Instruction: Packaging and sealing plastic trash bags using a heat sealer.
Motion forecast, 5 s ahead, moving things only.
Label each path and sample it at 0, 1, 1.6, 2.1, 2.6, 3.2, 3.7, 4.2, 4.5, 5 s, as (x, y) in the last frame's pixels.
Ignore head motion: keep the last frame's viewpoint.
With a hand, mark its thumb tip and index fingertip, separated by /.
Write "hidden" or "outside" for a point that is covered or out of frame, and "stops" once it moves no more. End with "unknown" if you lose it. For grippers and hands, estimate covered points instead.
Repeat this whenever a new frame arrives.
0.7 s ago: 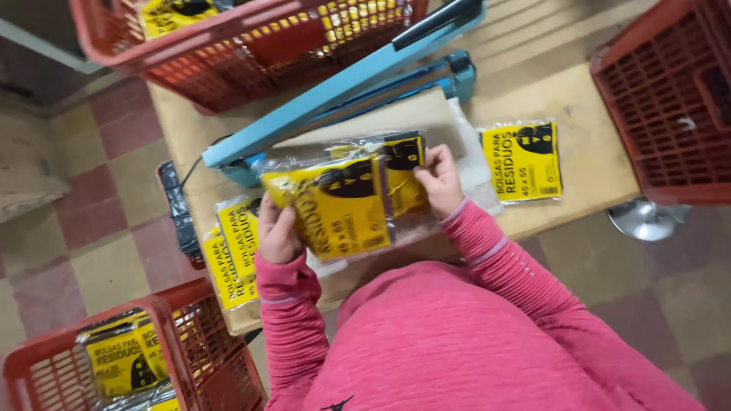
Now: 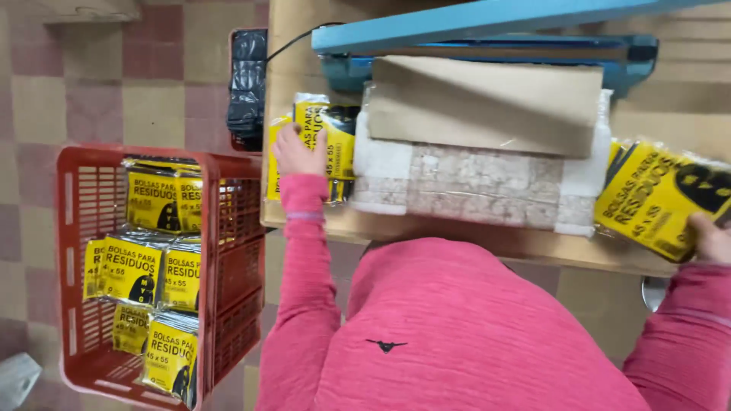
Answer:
blue heat sealer: (491, 34) (491, 34) (491, 34) (491, 34) (491, 34) (491, 34) (491, 34) (474, 32) stops
pair of yellow trash bag packs: (665, 200) (676, 189) stops
yellow trash bag pack: (324, 143) (309, 153) (401, 192) (426, 118) (427, 97) (424, 91) (426, 87) (430, 72) (423, 79) (418, 85)
yellow trash bag pack: hidden (321, 162) (418, 170) (526, 121) (533, 109) (534, 101) stops
left hand: (327, 133)/(306, 128) (298, 160)/(286, 155) (356, 177)/(365, 171) (390, 68)/(394, 65) (403, 76)/(382, 64) (457, 123)/(438, 67) (461, 120)/(441, 68) (458, 138)/(439, 95) (424, 125)/(395, 92) (410, 111)/(371, 74)
right hand: (693, 216)/(697, 206) (419, 171)/(419, 150) (488, 175)/(483, 168) (591, 69)/(585, 70) (573, 62)/(607, 37) (484, 132)/(501, 80) (522, 79)/(543, 38) (544, 19)/(580, 3) (542, 25)/(572, 7) (543, 24)/(572, 8)

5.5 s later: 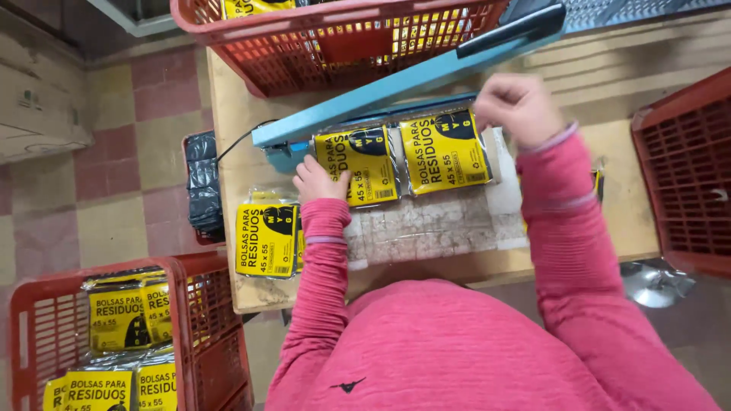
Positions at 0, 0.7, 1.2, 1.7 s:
yellow trash bag pack: (356, 166) (384, 182) (524, 193) (573, 201)
yellow trash bag pack: (445, 151) (442, 178) (532, 195) (576, 203)
left hand: (347, 177)/(312, 163) (356, 182)/(354, 163) (411, 205)/(404, 181) (267, 216)/(229, 212)
right hand: (475, 107)/(477, 111) (450, 175)/(458, 165) (545, 206)/(558, 191) (592, 200)/(600, 190)

